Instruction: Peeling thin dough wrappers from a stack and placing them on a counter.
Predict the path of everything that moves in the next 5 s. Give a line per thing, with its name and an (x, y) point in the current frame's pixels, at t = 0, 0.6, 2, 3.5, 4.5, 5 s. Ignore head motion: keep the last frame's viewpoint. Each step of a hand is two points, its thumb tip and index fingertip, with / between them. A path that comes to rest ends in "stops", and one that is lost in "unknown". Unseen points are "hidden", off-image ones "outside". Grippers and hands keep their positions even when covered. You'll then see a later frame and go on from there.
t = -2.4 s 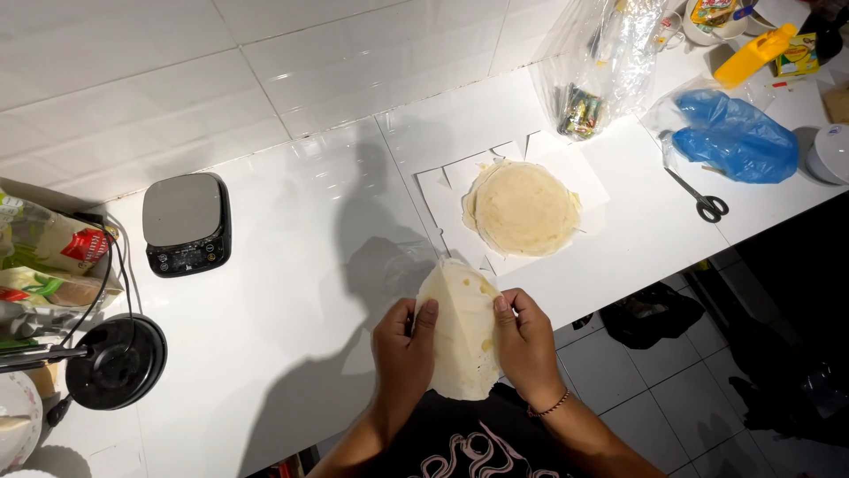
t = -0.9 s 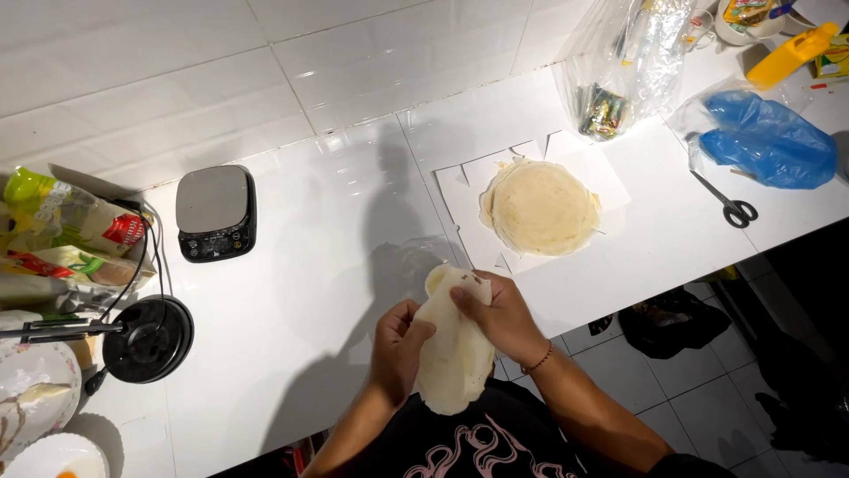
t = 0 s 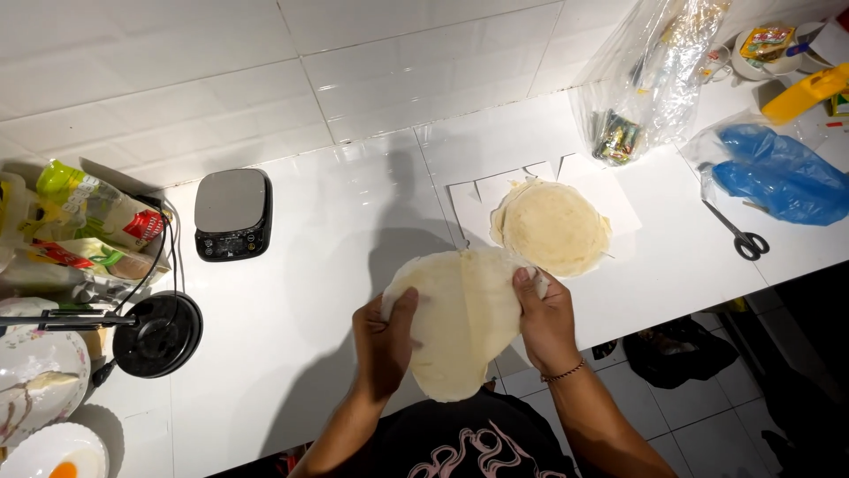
thin round dough wrapper: (496, 299) (536, 288) (556, 229) stops
thin round dough wrapper: (438, 323) (418, 296) (458, 315) (443, 305) (454, 334) (448, 324)
left hand: (411, 292)/(423, 313) (370, 287)/(388, 296) (418, 311)/(420, 315) (445, 339)/(453, 315) (470, 345)/(458, 327) (454, 339)/(454, 328)
right hand: (519, 269)/(505, 278) (594, 261)/(575, 262) (508, 302)/(512, 289) (473, 319)/(464, 325) (469, 347)/(464, 341) (460, 347)/(455, 334)

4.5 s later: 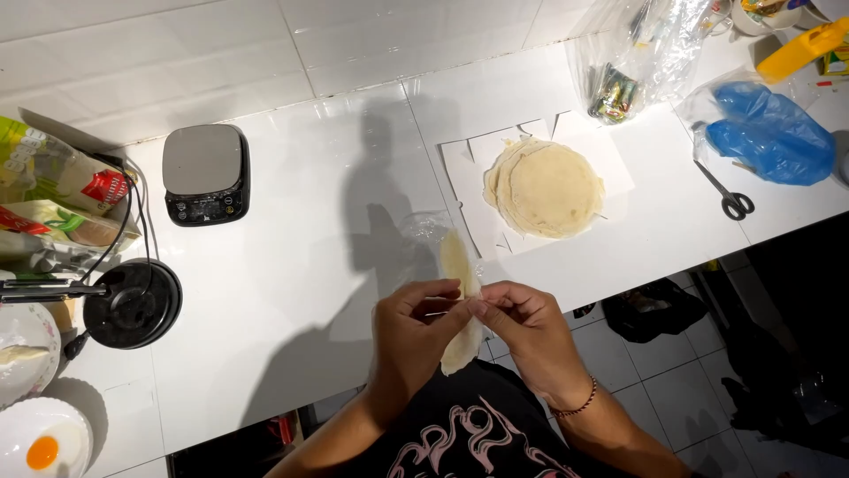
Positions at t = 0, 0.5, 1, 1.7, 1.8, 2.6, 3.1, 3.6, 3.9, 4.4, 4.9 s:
thin round dough wrapper: (458, 295) (451, 285) (452, 277) (448, 284) (451, 282) (461, 284) (469, 298) (469, 281) (470, 276) (463, 288) (467, 300)
left hand: (476, 306)/(462, 287) (458, 300)/(459, 289) (449, 290)/(453, 288) (446, 287)/(445, 306) (474, 289)/(450, 303) (467, 302)/(458, 314) (442, 305)/(435, 323) (455, 308)/(441, 315) (468, 310)/(450, 301) (467, 326)/(464, 316) (465, 327)/(465, 324)
right hand: (473, 308)/(468, 302) (464, 308)/(458, 295) (461, 293)/(455, 287) (463, 292)/(459, 300) (464, 294)/(460, 303) (457, 307)/(464, 299) (472, 291)/(490, 313) (483, 274)/(491, 292) (478, 282)/(495, 299) (478, 306)/(477, 283) (473, 314)/(483, 294)

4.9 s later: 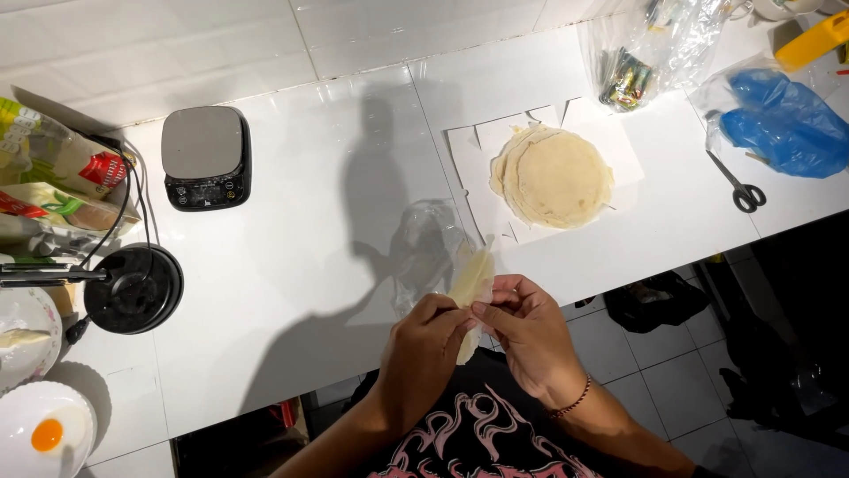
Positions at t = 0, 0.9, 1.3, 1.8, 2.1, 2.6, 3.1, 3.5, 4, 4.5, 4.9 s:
thin round dough wrapper: (472, 292) (471, 301) (480, 309) (477, 318) (465, 307) (468, 326) (461, 345) (456, 331) (453, 334) (452, 334) (452, 324)
left hand: (470, 320)/(470, 316) (471, 325)/(463, 333) (468, 306)/(458, 291) (454, 296)/(450, 303) (470, 311)/(465, 279) (460, 304)/(457, 301) (458, 308)/(447, 321) (447, 304)/(445, 289) (445, 289)/(447, 277) (447, 295)/(446, 294) (425, 302)/(422, 307)
right hand: (478, 306)/(488, 286) (481, 307)/(495, 290) (490, 311)/(493, 293) (510, 313)/(505, 307) (461, 314)/(470, 299) (478, 300)/(474, 298) (474, 309)/(464, 297) (479, 300)/(470, 298) (473, 297)/(460, 287) (467, 289)/(458, 281) (483, 281)/(476, 294)

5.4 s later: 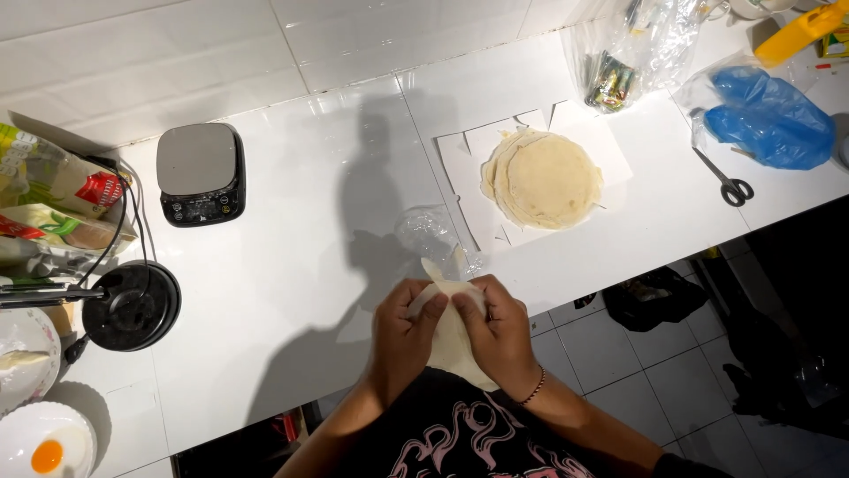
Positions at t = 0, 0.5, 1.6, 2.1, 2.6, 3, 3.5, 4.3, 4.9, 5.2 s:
thin round dough wrapper: (452, 329) (452, 314) (436, 299) (463, 337) (452, 306) (461, 299) (478, 307) (464, 309) (432, 299) (454, 272)
thin round dough wrapper: hidden hidden (482, 292) (473, 293) (492, 284) (487, 281) (521, 271) (579, 259) (728, 110) (574, 158)
left hand: (443, 294)/(436, 308) (444, 304)/(429, 304) (426, 294)/(409, 286) (477, 313)/(435, 270) (454, 301)/(430, 263) (486, 301)/(463, 310) (477, 311)/(433, 336) (453, 312)/(421, 346) (425, 291)/(433, 287) (452, 263)/(452, 254)
right hand: (459, 296)/(462, 305) (459, 283)/(457, 287) (512, 264)/(498, 274) (470, 285)/(471, 290) (514, 256)/(504, 265) (508, 268)/(496, 275) (559, 236)/(544, 243) (638, 223)/(622, 226) (735, 110)/(728, 114) (530, 219)/(529, 195)

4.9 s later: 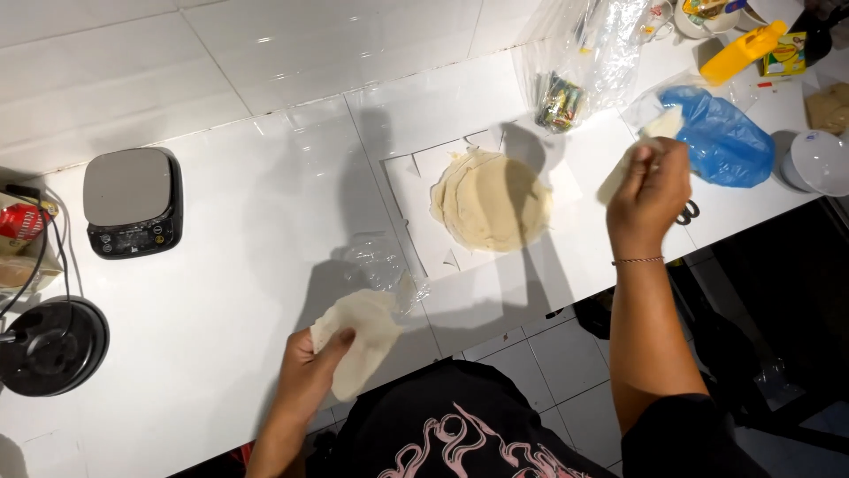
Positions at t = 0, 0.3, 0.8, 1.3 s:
thin round dough wrapper: (359, 339) (381, 310) (545, 130) (499, 199)
thin round dough wrapper: (642, 149) (508, 189) (545, 209) hidden
left hand: (350, 332)/(361, 326) (377, 302)/(381, 291) (533, 140)/(523, 114) (413, 264)/(361, 239)
right hand: (649, 148)/(645, 151) (473, 246)/(472, 221) (597, 299)/(602, 278) (553, 250)/(563, 230)

